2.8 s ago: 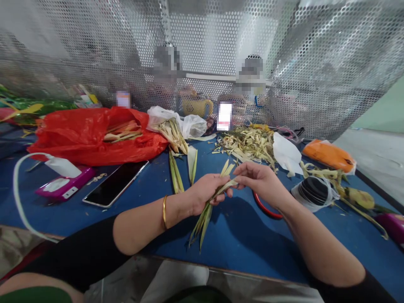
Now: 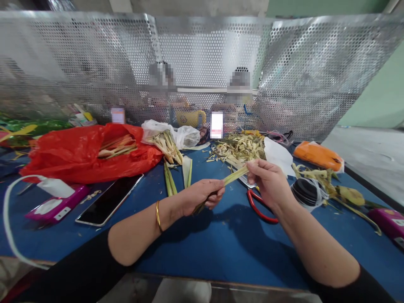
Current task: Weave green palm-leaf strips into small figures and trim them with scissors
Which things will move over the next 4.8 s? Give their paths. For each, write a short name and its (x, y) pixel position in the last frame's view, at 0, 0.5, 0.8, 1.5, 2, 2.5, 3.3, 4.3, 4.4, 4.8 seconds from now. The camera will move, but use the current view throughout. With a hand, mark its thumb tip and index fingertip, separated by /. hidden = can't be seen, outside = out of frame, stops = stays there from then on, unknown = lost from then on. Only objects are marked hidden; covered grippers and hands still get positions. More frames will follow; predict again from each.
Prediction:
bunch of green palm-leaf strips: (222, 183) (234, 163) (220, 176) (206, 188) (205, 188) (215, 190) (214, 185) (215, 190) (214, 187) (192, 197)
scissors with red and yellow handles: (256, 199) (256, 199) (256, 199) (256, 199) (256, 199) (256, 199) (256, 199) (256, 199) (256, 199) (252, 191)
left hand: (228, 181)/(220, 195) (219, 169)/(229, 185) (227, 183)/(226, 191) (212, 173)/(213, 177) (216, 184)/(212, 193) (219, 192)/(213, 198) (221, 183)/(220, 196) (223, 189)/(220, 200) (222, 186)/(220, 199) (214, 177)/(211, 184)
right hand: (247, 163)/(250, 171) (251, 172)/(243, 172) (222, 201)/(218, 198) (203, 231)/(204, 227) (225, 189)/(214, 173) (224, 191)/(230, 197) (230, 189)/(229, 180) (230, 180)/(230, 181) (239, 182)/(239, 179) (266, 198)/(261, 193)

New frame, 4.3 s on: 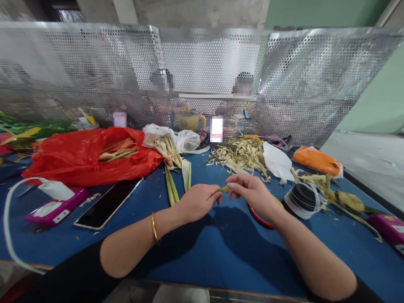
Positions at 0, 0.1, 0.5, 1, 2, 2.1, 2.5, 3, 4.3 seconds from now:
bunch of green palm-leaf strips: (213, 194) (212, 191) (191, 201) (186, 191) (193, 221) (193, 220) (194, 221) (207, 237) (206, 236)
scissors with red and yellow handles: (258, 212) (258, 212) (251, 195) (249, 196) (219, 194) stops
left hand: (221, 192)/(219, 204) (221, 190)/(218, 203) (213, 180)/(210, 188) (197, 167)/(195, 169) (210, 188)/(208, 192) (209, 189)/(206, 192) (210, 190)/(208, 196) (230, 207)/(230, 212) (227, 205)/(226, 211)
right hand: (229, 184)/(229, 184) (238, 186)/(238, 183) (265, 203)/(260, 197) (263, 207)/(259, 188) (264, 194)/(264, 194) (263, 193)/(264, 192) (265, 194)/(261, 193) (237, 224)/(234, 222) (256, 211)/(255, 212)

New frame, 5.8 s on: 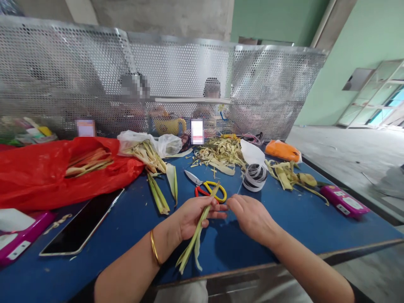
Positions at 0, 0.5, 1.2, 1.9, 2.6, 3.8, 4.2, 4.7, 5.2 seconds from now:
bunch of green palm-leaf strips: (198, 229) (198, 231) (189, 220) (181, 208) (182, 213) (176, 207) (165, 206) (157, 196) (167, 200)
black thread spool in white mesh: (254, 177) (242, 178) (259, 177) (275, 175) (292, 195) (247, 163) (257, 197) (251, 157) (267, 177)
left hand: (217, 200)/(217, 205) (215, 199)/(212, 202) (202, 189)/(200, 191) (192, 180)/(190, 183) (196, 181)/(193, 184) (189, 175)/(185, 180) (175, 170)/(167, 174) (163, 165)/(156, 167) (178, 171)/(174, 174)
right hand: (231, 206)/(229, 211) (222, 223)/(223, 221) (256, 179)/(257, 165) (271, 174)/(268, 163) (291, 196)/(274, 186) (244, 164)/(239, 159) (258, 192)/(244, 185) (249, 160)/(245, 151) (242, 180)/(242, 173)

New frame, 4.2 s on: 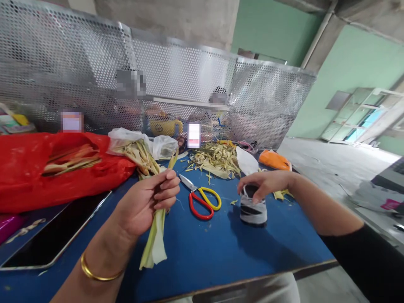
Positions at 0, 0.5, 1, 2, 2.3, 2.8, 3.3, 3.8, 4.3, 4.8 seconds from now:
bunch of green palm-leaf strips: (160, 214) (152, 203) (162, 207) (163, 210) (163, 211) (164, 212) (189, 216) (186, 216) (187, 218) (191, 209)
scissors with red and yellow handles: (200, 198) (200, 198) (200, 198) (258, 236) (239, 228) (241, 225) (252, 218) (254, 208) stops
black thread spool in white mesh: (253, 206) (248, 165) (262, 186) stops
left hand: (173, 175)/(165, 180) (160, 170)/(153, 171) (175, 176)/(172, 180) (177, 178)/(171, 180) (178, 178)/(173, 182) (180, 179)/(177, 183) (211, 188)/(207, 194) (205, 187)/(205, 194) (208, 192)/(209, 200) (207, 200)/(202, 211)
right hand: (254, 202)/(240, 194) (246, 168)/(241, 159) (239, 189)/(238, 181) (258, 221)/(245, 233) (236, 208)/(228, 226) (236, 225)/(237, 220) (239, 208)/(236, 202) (208, 193)/(212, 199) (219, 183)/(222, 190) (220, 189)/(219, 194)

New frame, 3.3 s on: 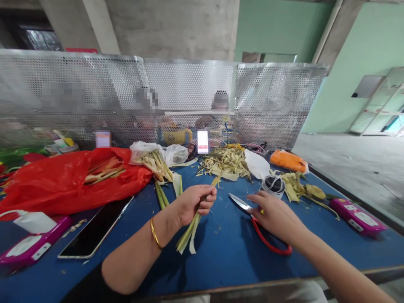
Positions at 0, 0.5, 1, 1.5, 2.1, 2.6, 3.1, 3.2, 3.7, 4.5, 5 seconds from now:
bunch of green palm-leaf strips: (197, 217) (195, 217) (196, 219) (200, 211) (197, 199) (198, 206) (206, 197) (204, 195) (204, 200) (198, 187) (202, 197)
scissors with red and yellow handles: (258, 219) (254, 209) stops
left hand: (217, 191)/(213, 196) (212, 190)/(212, 197) (215, 194)/(216, 202) (214, 203)/(210, 213) (210, 190)/(209, 201) (210, 199)/(211, 207) (215, 193)/(217, 202) (213, 190)/(215, 196) (210, 196)/(212, 204) (203, 182)/(207, 187) (208, 190)/(211, 197)
right hand: (247, 210)/(244, 204) (215, 195)/(219, 201) (226, 186)/(229, 192) (226, 191)/(225, 196) (218, 196)/(221, 204) (217, 205)/(219, 213) (223, 186)/(225, 190) (221, 187)/(223, 192) (217, 204)/(218, 213) (219, 196)/(221, 205) (217, 201)/(218, 210)

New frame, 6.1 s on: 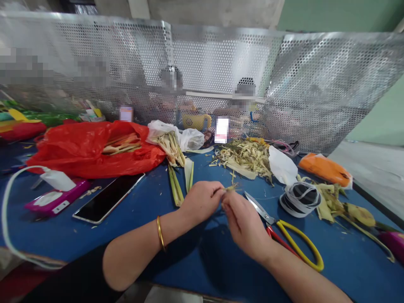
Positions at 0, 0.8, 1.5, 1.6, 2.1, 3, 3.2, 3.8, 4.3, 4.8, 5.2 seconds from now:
bunch of green palm-leaf strips: (211, 199) (207, 215) (209, 215) (209, 217) (209, 220) (216, 226) (217, 232) (215, 243) (215, 243) (214, 244) (216, 247)
left hand: (223, 192)/(224, 200) (231, 189)/(227, 197) (227, 192)/(230, 194) (227, 193)/(229, 194) (224, 195)/(224, 188) (228, 188)/(226, 192) (228, 191)/(225, 195) (229, 205)/(226, 210) (230, 207)/(229, 212) (231, 208)/(228, 214) (232, 211)/(231, 216)
right hand: (226, 204)/(227, 214) (236, 187)/(236, 196) (236, 187)/(236, 186) (232, 191)/(232, 194) (231, 194)/(232, 201) (232, 193)/(234, 200) (229, 198)/(230, 205) (227, 199)/(229, 202) (234, 204)/(237, 206) (231, 203)/(233, 209) (229, 197)/(230, 205)

